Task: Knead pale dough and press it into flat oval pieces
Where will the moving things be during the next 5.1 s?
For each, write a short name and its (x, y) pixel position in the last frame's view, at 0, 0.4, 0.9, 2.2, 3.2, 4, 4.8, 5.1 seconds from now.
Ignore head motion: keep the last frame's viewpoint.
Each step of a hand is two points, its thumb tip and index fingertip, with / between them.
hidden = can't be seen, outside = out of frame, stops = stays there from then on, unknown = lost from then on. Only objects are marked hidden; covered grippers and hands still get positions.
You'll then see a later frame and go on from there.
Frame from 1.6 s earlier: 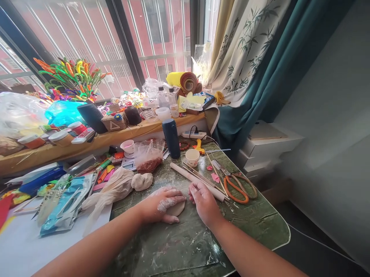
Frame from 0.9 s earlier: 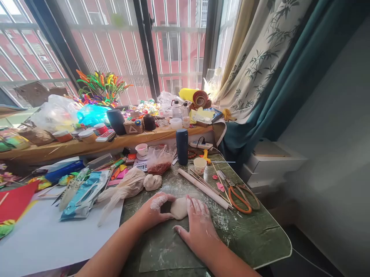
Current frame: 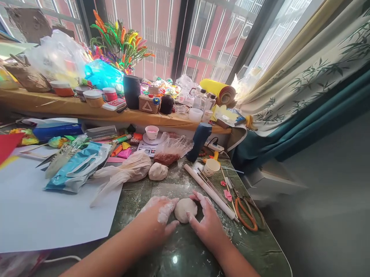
left hand: (175, 224)/(180, 203) (181, 240)/(184, 205) (182, 228)/(184, 197) (189, 221)/(188, 195) (187, 220)/(186, 194) (186, 215)/(187, 199) (182, 215)/(184, 197) (186, 221)/(186, 195)
right hand: (192, 214)/(194, 193) (198, 209)/(194, 196) (200, 211)/(192, 198) (207, 204)/(203, 197) (202, 207)/(198, 198) (192, 215)/(187, 197) (198, 206)/(195, 193) (191, 220)/(188, 195)

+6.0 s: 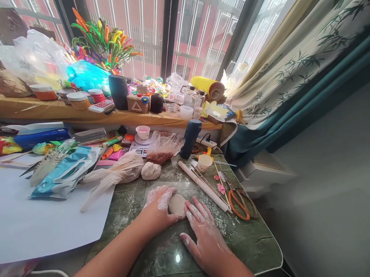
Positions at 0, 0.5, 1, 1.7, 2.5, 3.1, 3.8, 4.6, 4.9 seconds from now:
flat oval piece of pale dough: (177, 205) (177, 205) (178, 206) (180, 209) (177, 220) (174, 219) (168, 217) stops
left hand: (180, 217)/(179, 194) (171, 205)/(175, 192) (182, 218)/(178, 191) (187, 219)/(185, 204) (183, 229)/(188, 218) (187, 221)/(184, 221) (163, 244)/(168, 195) (158, 224)/(160, 188) (158, 227)/(160, 193)
right hand: (181, 236)/(181, 206) (179, 244)/(177, 214) (196, 227)/(193, 205) (198, 225)/(192, 204) (194, 225)/(188, 205) (197, 227)/(190, 206) (198, 224)/(188, 204) (173, 193)/(160, 196) (183, 187)/(170, 185)

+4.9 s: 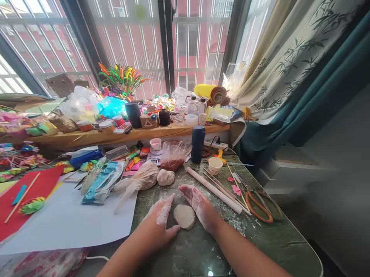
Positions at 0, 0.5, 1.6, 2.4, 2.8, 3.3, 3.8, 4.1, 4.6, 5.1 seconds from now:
flat oval piece of pale dough: (184, 216) (187, 216) hidden hidden (190, 210) (187, 214) stops
left hand: (176, 226)/(175, 195) (190, 226)/(187, 206) (198, 215)/(198, 191) (196, 215)/(195, 197) (180, 225)/(183, 195) (186, 227)/(187, 200) (189, 228)/(189, 205) (184, 225)/(183, 203) (187, 223)/(185, 197) (186, 224)/(186, 200)
right hand: (193, 188)/(182, 187) (200, 177)/(186, 180) (203, 175)/(196, 177) (204, 175)/(195, 177) (197, 219)/(191, 193) (191, 231)/(184, 201) (191, 230)/(185, 203) (194, 226)/(189, 202) (189, 221)/(186, 199) (188, 225)/(183, 202)

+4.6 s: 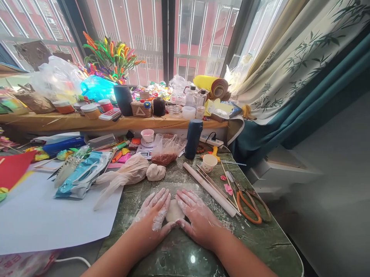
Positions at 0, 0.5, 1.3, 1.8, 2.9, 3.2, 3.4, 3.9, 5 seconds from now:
flat oval piece of pale dough: (174, 211) (174, 213) (178, 215) hidden (179, 219) (177, 216) hidden hidden (176, 215)
left hand: (175, 223)/(174, 195) (174, 225)/(175, 198) (183, 225)/(186, 207) (190, 220)/(185, 215) (179, 229)/(189, 224) (185, 218)/(182, 204) (184, 218)/(184, 216) (186, 229)/(185, 215) (178, 233)/(182, 209)
right hand: (177, 222)/(175, 197) (175, 226)/(172, 201) (194, 201)/(186, 191) (195, 201)/(186, 190) (195, 201)/(187, 192) (195, 201)/(187, 192) (195, 201)/(187, 193) (194, 202)/(187, 194) (188, 203)/(185, 189)

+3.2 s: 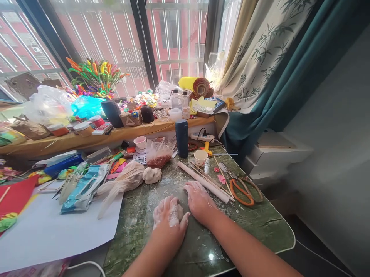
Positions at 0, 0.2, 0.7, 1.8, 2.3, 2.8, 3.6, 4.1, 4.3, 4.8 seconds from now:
flat oval piece of pale dough: (175, 213) hidden hidden (173, 212) (175, 213) (167, 204) (163, 201) (154, 197) (152, 196) (149, 200)
left hand: (183, 214)/(179, 201) (182, 213)/(182, 212) (184, 223)/(182, 211) (177, 228)/(179, 206) (181, 223)/(181, 204) (174, 208)/(170, 195) (169, 206)/(168, 193) (159, 199)/(156, 188) (156, 199)/(153, 186) (155, 202)/(150, 191)
right hand: (191, 197)/(183, 190) (191, 197)/(183, 191) (190, 198)/(183, 192) (185, 199)/(181, 188) (186, 200)/(181, 188) (185, 200)/(181, 189) (184, 201)/(180, 189) stops

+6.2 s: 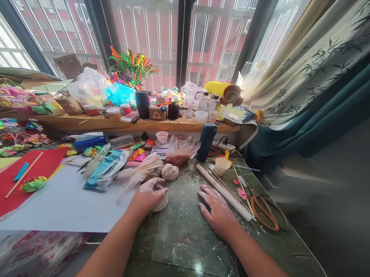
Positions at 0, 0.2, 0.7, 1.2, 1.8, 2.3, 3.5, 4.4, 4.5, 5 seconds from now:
flat oval piece of pale dough: (160, 201) (163, 190) (183, 194) (186, 200) (190, 206) (190, 209) (191, 197) (194, 201) stops
left hand: (167, 189)/(165, 184) (174, 187)/(170, 184) (178, 189)/(178, 189) (174, 182)/(175, 186) (179, 191)/(182, 191) (181, 192)/(184, 193) (195, 215)/(193, 182) (187, 199)/(191, 195) stops
right hand: (201, 205)/(197, 192) (202, 206)/(198, 190) (188, 194)/(182, 188) unknown

